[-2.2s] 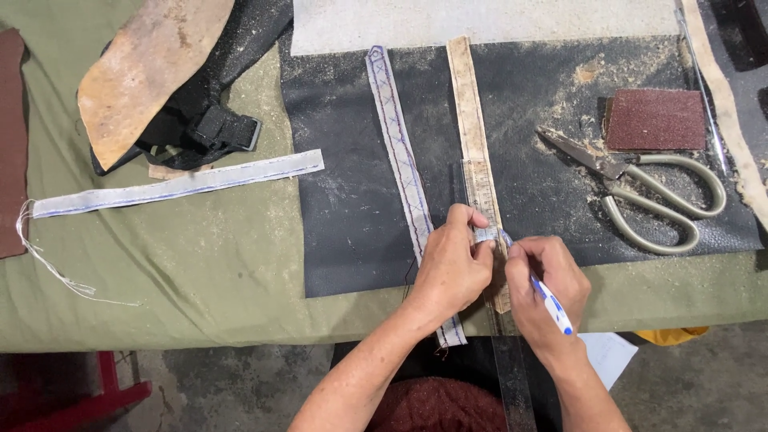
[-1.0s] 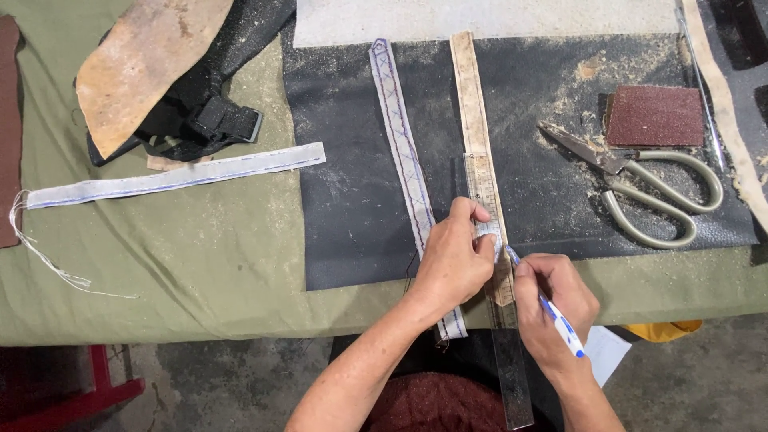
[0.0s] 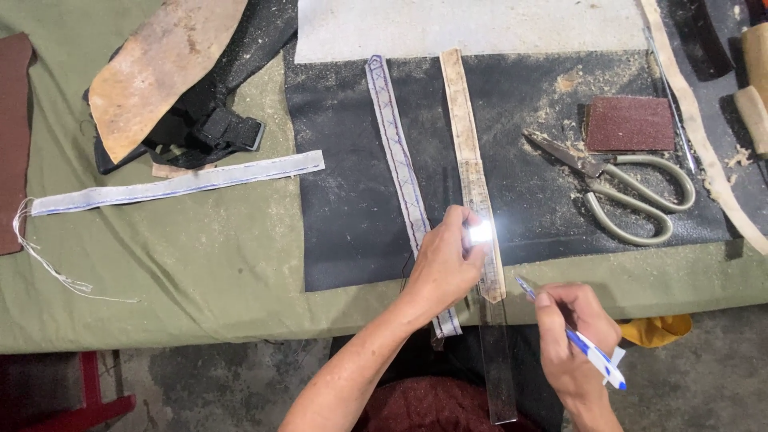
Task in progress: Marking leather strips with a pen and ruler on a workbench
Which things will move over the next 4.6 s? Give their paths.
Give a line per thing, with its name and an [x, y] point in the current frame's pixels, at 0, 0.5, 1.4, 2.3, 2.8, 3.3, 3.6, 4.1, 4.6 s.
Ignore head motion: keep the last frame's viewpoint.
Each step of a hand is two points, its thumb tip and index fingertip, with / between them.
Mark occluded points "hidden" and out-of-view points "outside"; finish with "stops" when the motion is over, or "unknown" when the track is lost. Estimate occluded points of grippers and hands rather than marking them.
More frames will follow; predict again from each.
blue and white ballpoint pen: [572, 335] [536, 309] [565, 372] [537, 331] [540, 344] [535, 328] [540, 346] [579, 390] [572, 361]
clear plastic ruler: [487, 293] [488, 290] [485, 293] [491, 296] [488, 294] [487, 292] [486, 293] [484, 300] [430, 288]
left hand: [478, 248]/[477, 234] [482, 246]/[477, 229] [484, 249]/[479, 234] [486, 259]/[484, 246] [485, 258]/[484, 250] [485, 258]/[484, 248] [483, 259]/[484, 249] [482, 265]/[481, 254] [426, 254]/[419, 243]
right hand: [547, 298]/[542, 303] [520, 277]/[515, 280] [541, 329]/[534, 336] [520, 295]/[518, 297] [520, 306]/[519, 310] [518, 294]/[516, 297] [522, 308]/[518, 314] [551, 346]/[552, 355] [556, 330]/[564, 315]

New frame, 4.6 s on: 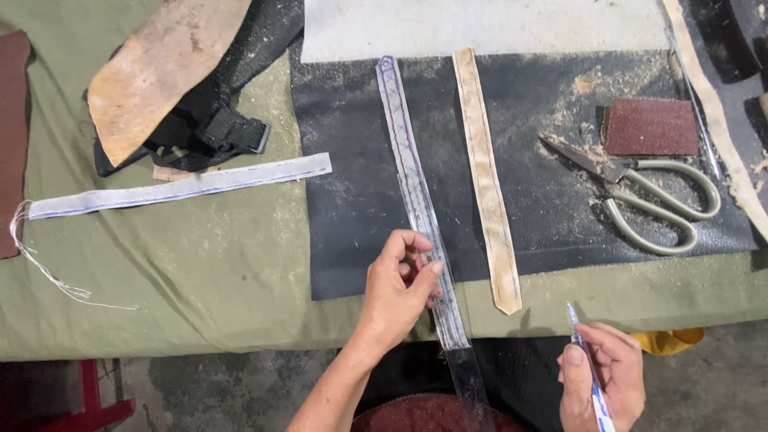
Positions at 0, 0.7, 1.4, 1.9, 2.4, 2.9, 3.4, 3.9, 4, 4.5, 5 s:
blue and white ballpoint pen: [592, 378] [524, 275] [546, 298] [573, 299] [607, 359] [609, 370] [595, 373] [592, 370] [589, 370] [570, 367] [561, 362]
clear plastic ruler: [442, 300] [412, 294] [285, 272] [380, 263] [514, 276] [526, 259] stops
tan leather strip with pointed end: [485, 180] [479, 173] [465, 164] [422, 224] stops
left hand: [437, 264]/[430, 252] [409, 259]/[400, 250] [267, 242]/[255, 236] [385, 221]/[365, 206] [507, 263]/[523, 234] [512, 268]/[543, 250] [525, 279]/[544, 252] [527, 279]/[544, 254] [528, 279]/[543, 254] stops
right hand: [574, 345]/[582, 329] [480, 263]/[515, 251] [511, 274]/[526, 281] [540, 279]/[538, 267] [570, 317]/[564, 304] [573, 329]/[576, 328] [560, 327]/[566, 328] [558, 325]/[563, 327] [557, 326]/[562, 328] [544, 323]/[552, 325] [539, 318]/[543, 321]

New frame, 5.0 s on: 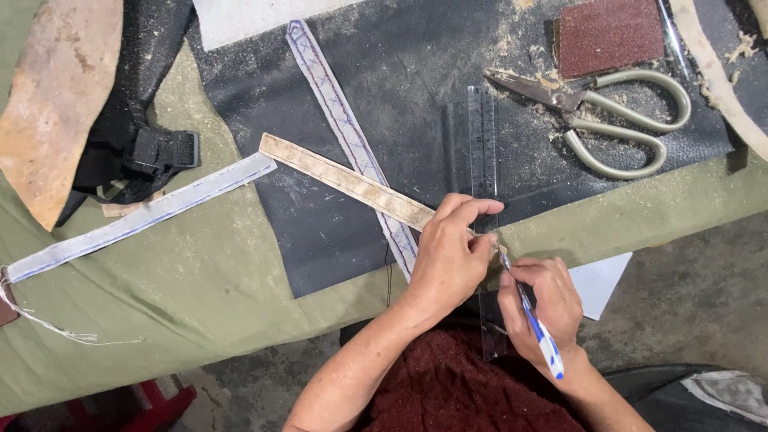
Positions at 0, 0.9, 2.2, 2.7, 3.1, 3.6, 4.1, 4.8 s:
blue and white ballpoint pen: [532, 314] [464, 260] [582, 305] [570, 290] [561, 289] [547, 284] stops
clear plastic ruler: [487, 222] [319, 236] [447, 287] [454, 286] stops
tan leather strip with pointed end: [382, 198] [380, 196] [382, 252] stops
left hand: [491, 234]/[502, 208] [312, 248]/[296, 214] [452, 271]/[469, 237] [458, 274]/[469, 237] stops
right hand: [507, 276]/[511, 278] [440, 249]/[443, 234] [546, 256]/[529, 239] [538, 248]/[533, 244] [528, 248]/[526, 244] [518, 240]/[515, 239] [517, 240]/[514, 238] [518, 242]/[514, 246]

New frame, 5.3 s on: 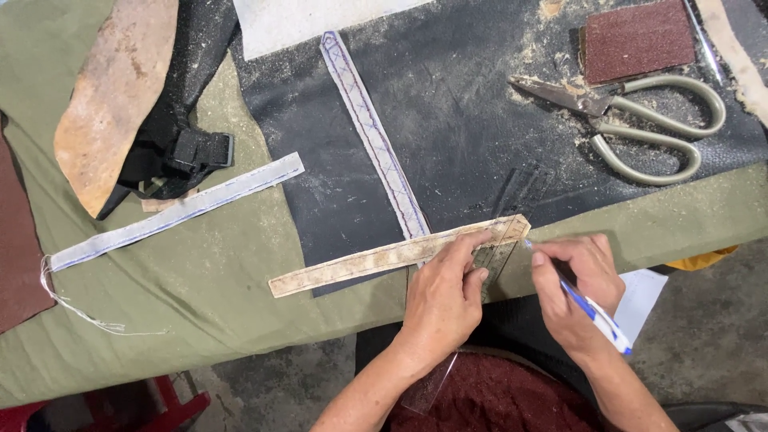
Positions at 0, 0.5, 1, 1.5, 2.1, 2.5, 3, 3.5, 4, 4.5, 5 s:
blue and white ballpoint pen: [577, 298] [582, 299] [569, 296] [570, 295] [546, 316] [458, 317] [561, 145] [486, 300] [633, 334] [553, 180] [538, 170]
clear plastic ruler: [476, 286] [444, 270] [445, 266] [444, 267] [419, 267] [368, 206] [489, 50] [496, 69] [496, 69] [496, 69] [495, 82]
tan leather strip with pointed end: [401, 254] [401, 254] [401, 254] [401, 254] [401, 254] [401, 254] [396, 258] [381, 255] [487, 224] [481, 224] [487, 236]
left hand: [479, 274]/[492, 233] [446, 266]/[450, 234] [446, 265]/[449, 233] [445, 265]/[448, 232] [410, 254]/[416, 228] [361, 238]/[358, 217] [351, 275]/[342, 244] [318, 267]/[326, 264] [434, 204]/[457, 205] [484, 237]/[465, 208] [503, 255]/[485, 220]
right hand: [543, 250]/[538, 252] [545, 255]/[544, 259] [535, 250]/[536, 253] [537, 249]/[536, 256] [523, 278]/[515, 267] [428, 289]/[434, 291] [534, 128]/[546, 121] [467, 270]/[466, 271] [568, 330]/[595, 316] [503, 177]/[560, 145] [512, 158]/[539, 144]

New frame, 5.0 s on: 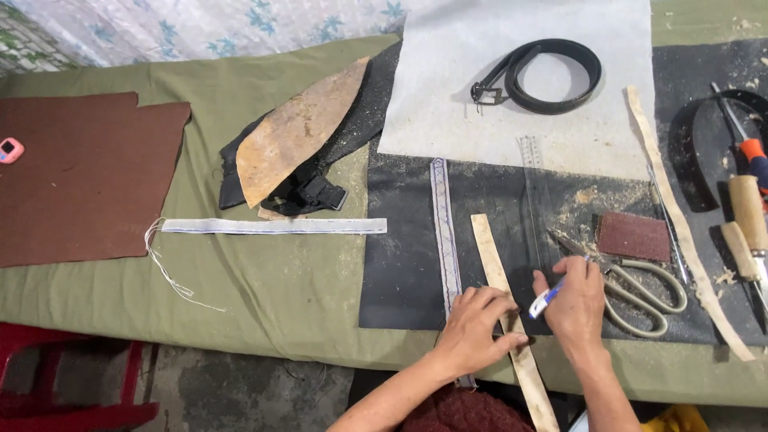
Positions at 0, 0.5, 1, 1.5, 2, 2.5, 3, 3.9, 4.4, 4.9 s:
blue and white ballpoint pen: [556, 292] [544, 401] [592, 339] [534, 248] [519, 245] [519, 244] [515, 236] [524, 252] [529, 266] [540, 271]
clear plastic ruler: [539, 226] [500, 303] stops
left hand: [523, 336]/[514, 309] [492, 265]/[476, 241] [487, 270]/[482, 248] stops
right hand: [539, 277]/[560, 274] [517, 373]/[537, 376] [569, 299]/[544, 293] [509, 226]/[510, 227] [497, 227]/[496, 226] [495, 226]/[494, 226] [491, 219]/[490, 217] [500, 234]/[499, 235] [503, 246]/[501, 248] [513, 251]/[510, 254]

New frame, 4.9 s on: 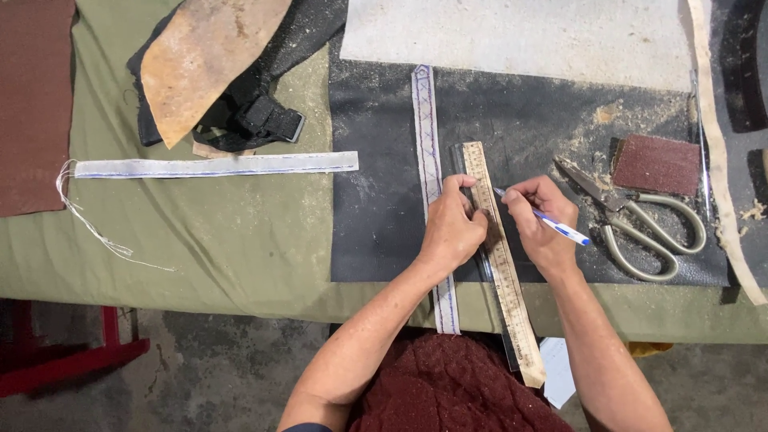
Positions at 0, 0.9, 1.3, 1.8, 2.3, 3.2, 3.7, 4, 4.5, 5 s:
blue and white ballpoint pen: [544, 217] [526, 226] [529, 226] [529, 225] [532, 232] [566, 340] [552, 368] [607, 340] [549, 261] [540, 261]
clear plastic ruler: [494, 254] [496, 254] [497, 255] [496, 255] [496, 254] [477, 258] [485, 274] [495, 284] stops
left hand: [481, 214]/[471, 186] [481, 212]/[472, 185] [480, 211]/[472, 185] [481, 211]/[472, 185] [481, 211]/[472, 185] [458, 208]/[453, 187] [483, 240]/[480, 214] [489, 244]/[484, 221] stops
right hand: [513, 192]/[509, 196] [500, 198]/[500, 200] [504, 198]/[503, 202] [502, 197]/[502, 201] [505, 204]/[505, 208] [536, 319]/[541, 310] [522, 350]/[531, 332] [591, 298]/[575, 280] [525, 234]/[528, 233] [515, 236]/[518, 235]

